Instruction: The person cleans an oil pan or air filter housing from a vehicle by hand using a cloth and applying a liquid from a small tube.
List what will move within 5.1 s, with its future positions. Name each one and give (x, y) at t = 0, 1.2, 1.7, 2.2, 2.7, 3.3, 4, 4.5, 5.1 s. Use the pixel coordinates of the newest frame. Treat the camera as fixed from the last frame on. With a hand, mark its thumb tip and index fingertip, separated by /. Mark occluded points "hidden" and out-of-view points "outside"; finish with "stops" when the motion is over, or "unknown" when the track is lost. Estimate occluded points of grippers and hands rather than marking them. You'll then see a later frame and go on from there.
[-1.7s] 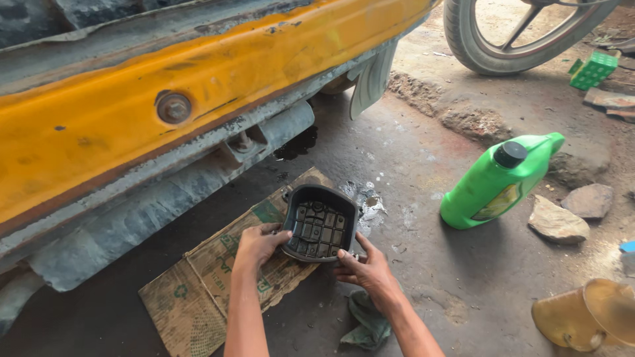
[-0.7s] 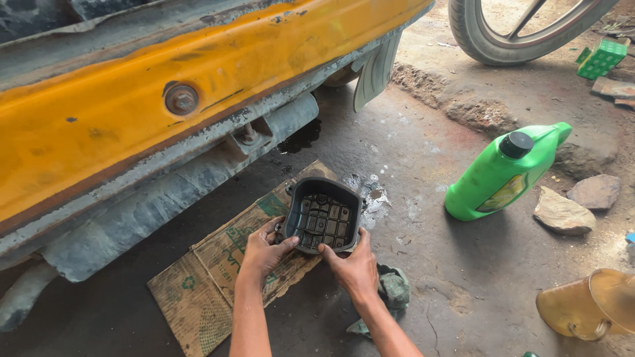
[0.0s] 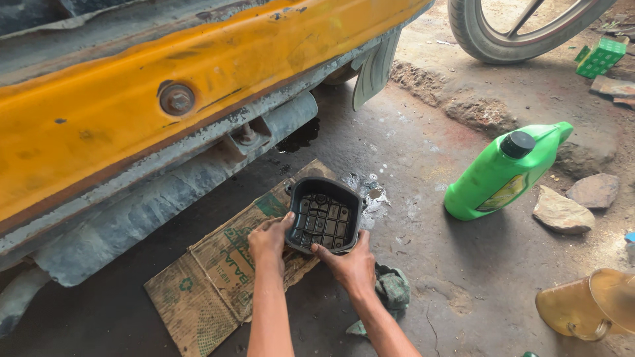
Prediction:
black metal oil pan: (323, 218) (327, 211) (324, 207) (328, 206) (328, 207) (328, 212) (316, 205) (328, 196) (353, 202)
left hand: (291, 217)/(285, 220) (295, 202)/(288, 202) (294, 199)/(287, 196) (298, 197)/(290, 197) (298, 199)/(290, 199) (294, 202)/(291, 205) (288, 180)/(282, 182) (306, 170)/(295, 180) (341, 180)/(337, 175)
right hand: (315, 249)/(353, 234) (352, 185)/(355, 191) (298, 180)/(322, 176) (359, 188)/(362, 185) (360, 230)/(363, 222) (361, 232)/(362, 225) (347, 191)/(353, 185) (365, 185)/(362, 194) (384, 201)/(369, 205)

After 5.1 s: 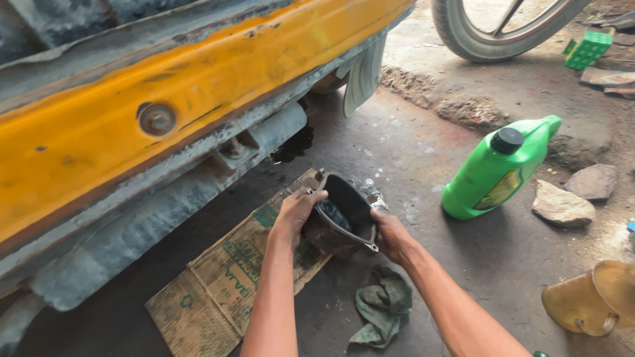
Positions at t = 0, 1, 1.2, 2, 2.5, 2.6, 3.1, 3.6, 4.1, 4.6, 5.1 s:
black metal oil pan: (340, 214) (323, 215) (314, 219) (312, 225) (307, 224) stops
small red and white tube: hidden hidden hidden hidden hidden hidden (470, 282) (486, 225) (398, 233) (377, 234) (355, 247)
left hand: (326, 193)/(322, 188) (329, 258)/(315, 224) (325, 263)/(314, 231) (297, 247)/(286, 244) (434, 239)/(421, 221) (447, 264)/(439, 246) (266, 293)/(274, 266) (319, 256)/(323, 236) (399, 240)/(403, 230) (377, 242)/(381, 240) (354, 249)/(365, 247)
right hand: (373, 209)/(359, 215) (331, 179)/(332, 171) (320, 183)/(325, 171) (407, 198)/(396, 191) outside outside (486, 289)/(486, 274) (509, 241)/(515, 221) (414, 220)/(404, 198) (379, 243)/(371, 231) (356, 249)/(347, 240)

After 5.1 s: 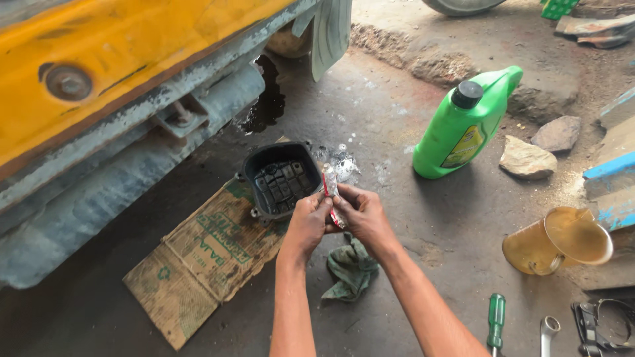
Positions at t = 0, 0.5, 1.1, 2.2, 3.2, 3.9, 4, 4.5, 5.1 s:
small red and white tube: (331, 195) (333, 193) (332, 191) (370, 205) (355, 221) (354, 218) (352, 220) (351, 217) (339, 199)
green-handled screwdriver: (496, 325) (496, 325) (496, 325) hidden (367, 177) (365, 178) (364, 178) (387, 184) (386, 234)
left hand: (331, 197)/(342, 196) (331, 196)/(334, 207) (336, 187)/(337, 183) (373, 204)/(377, 205) (356, 220)/(358, 233) (354, 217)/(356, 231) (355, 217)/(356, 230) (352, 216)/(354, 228) (342, 201)/(341, 199)
right hand: (332, 196)/(324, 188) (336, 196)/(330, 178) (336, 192)/(334, 188) (476, 250)/(485, 233) (406, 149)/(394, 174) (397, 164)/(386, 186) (396, 165)/(384, 187) (378, 185)/(390, 209) (356, 182)/(349, 183)

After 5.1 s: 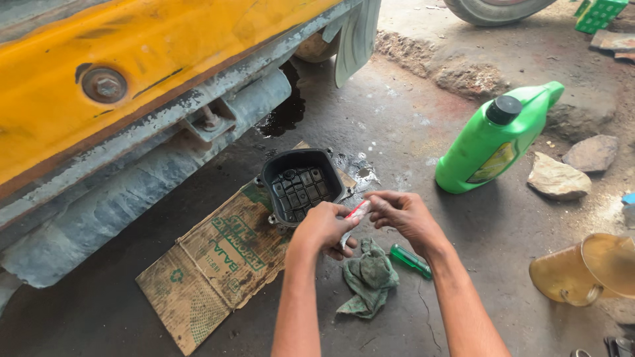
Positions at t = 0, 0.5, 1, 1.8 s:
left hand: (358, 219)/(357, 215) (355, 220)/(359, 228) (352, 212)/(355, 218) (356, 209)/(358, 226)
right hand: (374, 200)/(366, 199) (365, 202)/(355, 204) (366, 197)/(355, 200) (365, 220)/(353, 207)

